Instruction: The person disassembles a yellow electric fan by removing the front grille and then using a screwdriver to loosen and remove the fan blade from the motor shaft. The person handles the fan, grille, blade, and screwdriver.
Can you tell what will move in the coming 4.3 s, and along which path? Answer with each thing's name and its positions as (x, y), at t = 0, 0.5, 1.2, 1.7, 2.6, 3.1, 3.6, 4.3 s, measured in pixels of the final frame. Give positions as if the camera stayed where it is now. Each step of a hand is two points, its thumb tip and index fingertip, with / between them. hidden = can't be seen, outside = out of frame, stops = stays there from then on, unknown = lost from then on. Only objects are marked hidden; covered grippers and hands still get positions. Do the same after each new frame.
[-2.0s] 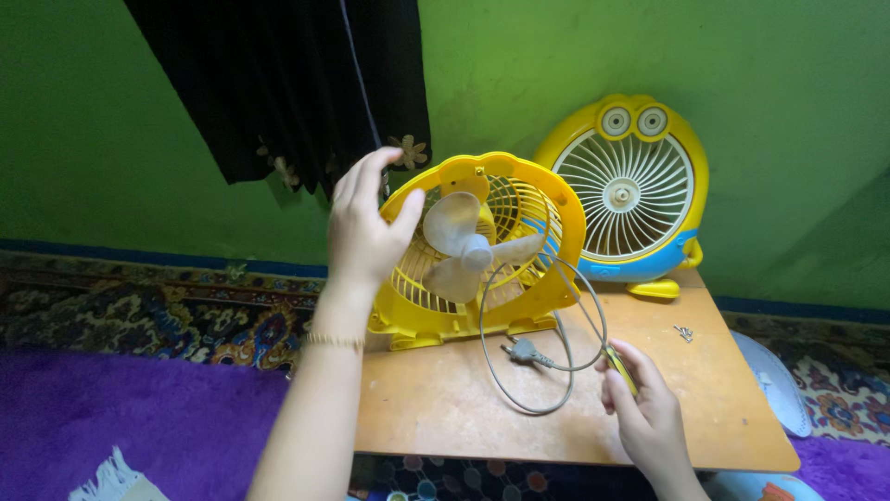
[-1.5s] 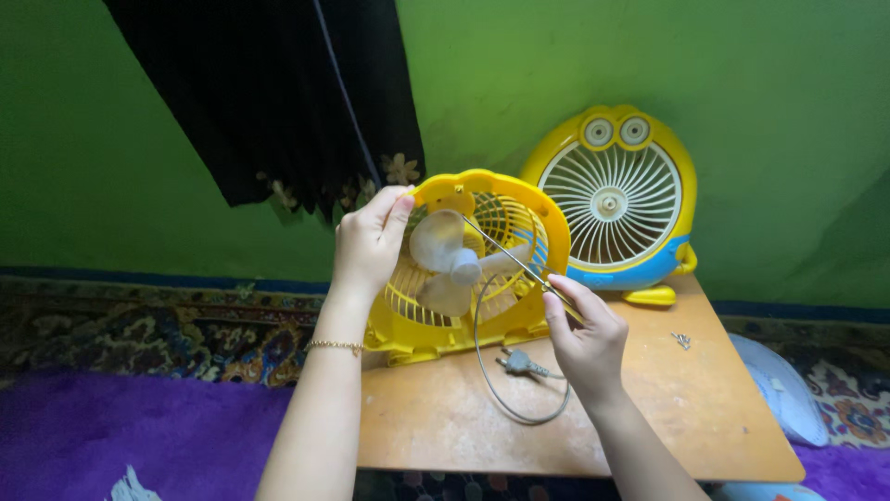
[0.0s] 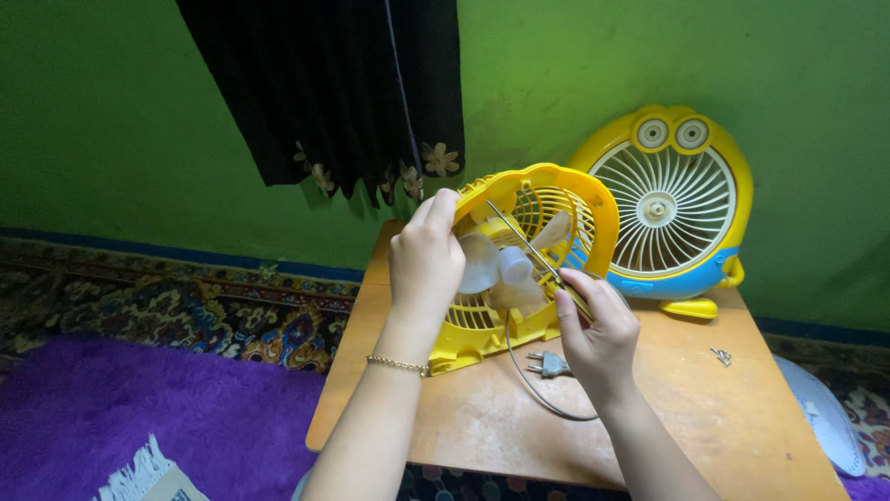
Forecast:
yellow-handled screwdriver: (549, 270) (549, 271) (547, 272) (550, 270) (546, 267) (541, 256) (540, 249) (552, 242)
right hand: (558, 291)/(565, 271) (559, 291)/(568, 271) (557, 295)/(565, 274) (561, 292)/(569, 273) (555, 286)/(563, 267) (548, 282)/(553, 258) (576, 285)/(549, 254) (549, 247)/(564, 240)

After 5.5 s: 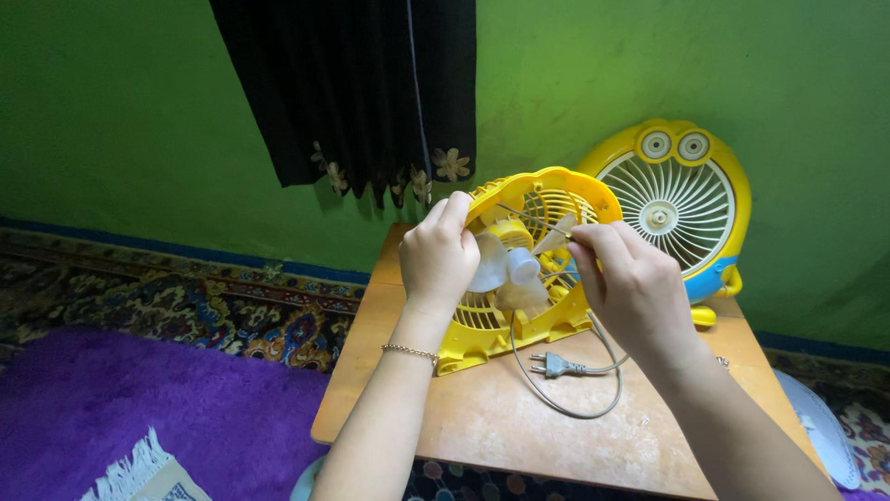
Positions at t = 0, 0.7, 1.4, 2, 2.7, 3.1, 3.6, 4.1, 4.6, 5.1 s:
right hand: (574, 247)/(580, 237) (571, 267)/(551, 241) (575, 247)/(571, 236) (574, 270)/(556, 268) (564, 255)/(566, 246) (573, 252)/(568, 248) (579, 260)/(564, 255) (577, 247)/(580, 240) (573, 255)/(569, 250) (579, 245)/(591, 234)

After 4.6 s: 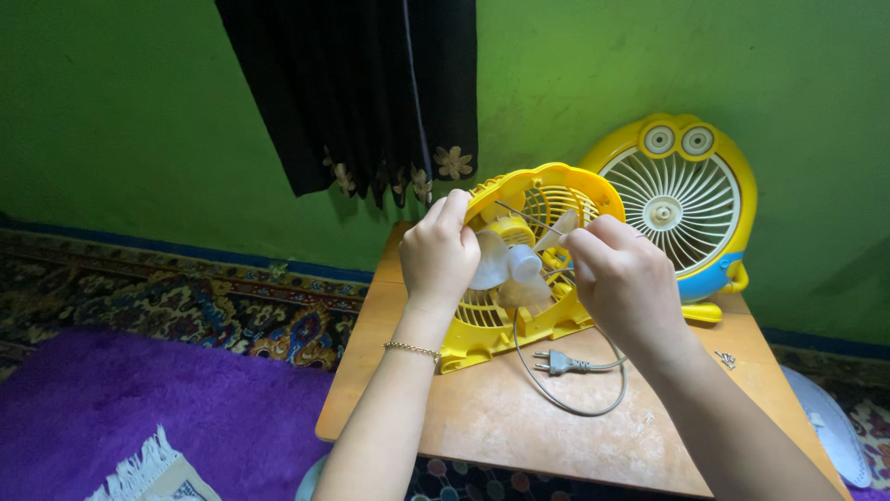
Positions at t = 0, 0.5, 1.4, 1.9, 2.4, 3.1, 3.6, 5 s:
yellow-handled screwdriver: (565, 237) (566, 235) (559, 242) (555, 248) (564, 239) (560, 244) (562, 243) (609, 391)
right hand: (574, 250)/(570, 245) (580, 240)/(593, 229) (566, 260)/(564, 244) (568, 285)/(545, 277) (574, 251)/(575, 236) (564, 256)/(562, 238) (569, 260)/(561, 239) (626, 405)/(628, 387)

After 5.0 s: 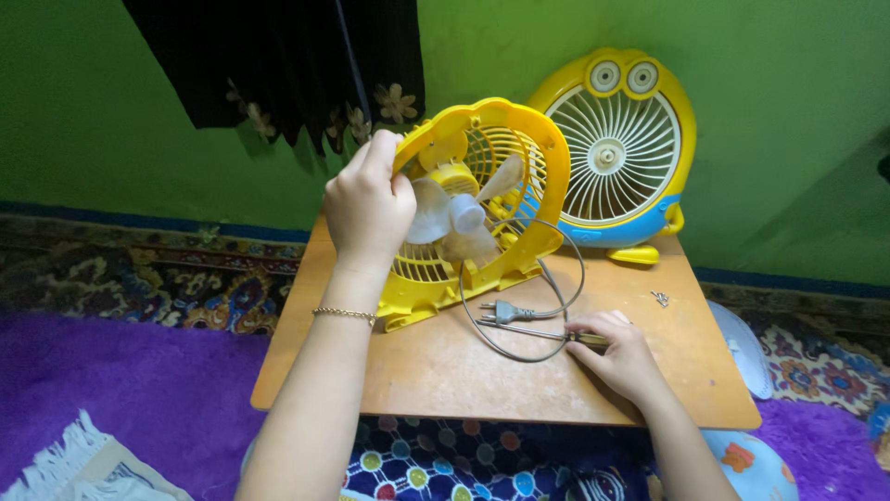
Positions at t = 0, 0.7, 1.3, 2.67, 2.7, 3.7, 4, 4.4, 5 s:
yellow-handled screwdriver: (553, 335) (508, 325) (508, 325) (508, 325) (508, 325) (508, 325) (562, 338) (599, 284) (520, 190)
right hand: (570, 347)/(572, 330) (508, 236)/(507, 223) (441, 149)/(460, 157) (436, 145)/(463, 155) (435, 143)/(464, 154) (559, 261)/(558, 242) (603, 353)/(599, 333) (639, 300)/(644, 273) (556, 213)/(561, 190)

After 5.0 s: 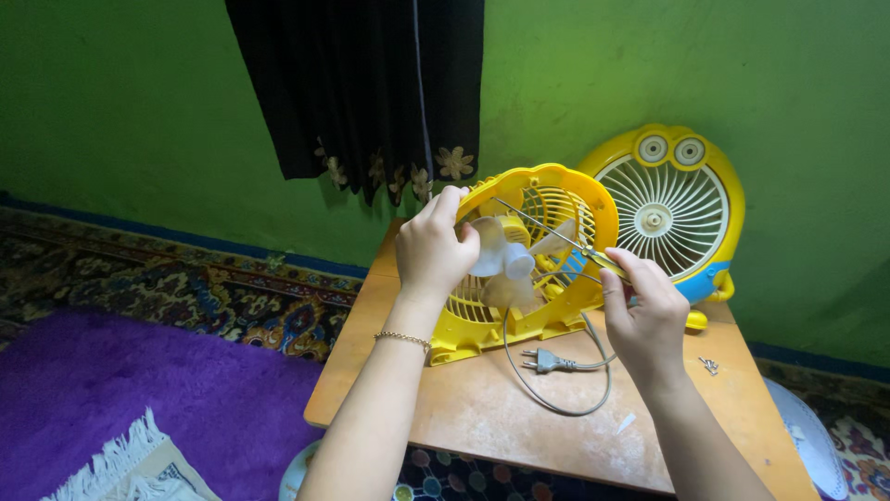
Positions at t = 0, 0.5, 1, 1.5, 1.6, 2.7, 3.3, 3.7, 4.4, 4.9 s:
yellow-handled screwdriver: (573, 245) (572, 245) (568, 243) (544, 250) (526, 271) hidden (548, 272) (546, 270) (547, 270) (553, 257)
right hand: (605, 269)/(611, 249) (603, 269)/(609, 249) (597, 272)/(599, 250) (553, 269)/(560, 239) (551, 274)/(548, 247) (536, 352)/(534, 331) (560, 293)/(559, 275) (557, 294)/(556, 276) (558, 294)/(557, 276) (566, 277)/(570, 265)

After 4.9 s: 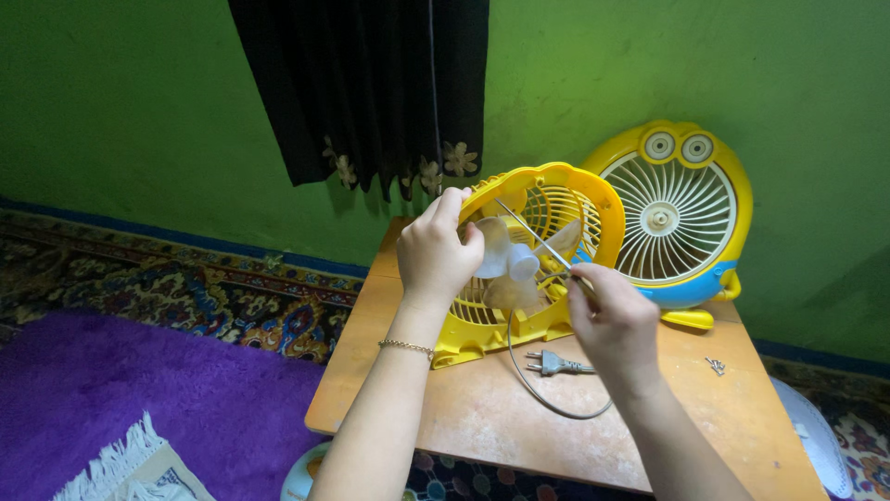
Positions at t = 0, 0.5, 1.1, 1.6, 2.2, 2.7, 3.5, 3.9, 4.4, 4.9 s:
yellow-handled screwdriver: (562, 262) (569, 244) (564, 251) (574, 246) (565, 248) (569, 246) (590, 267) (598, 378) (554, 386) (549, 386)
right hand: (573, 281)/(578, 269) (592, 255)/(595, 247) (574, 269)/(567, 260) (582, 257)/(584, 245) (577, 268)/(563, 268) (578, 259)/(581, 243) (615, 296)/(606, 290) (619, 402)/(605, 371) (576, 385)/(570, 366) (504, 204)/(507, 196)

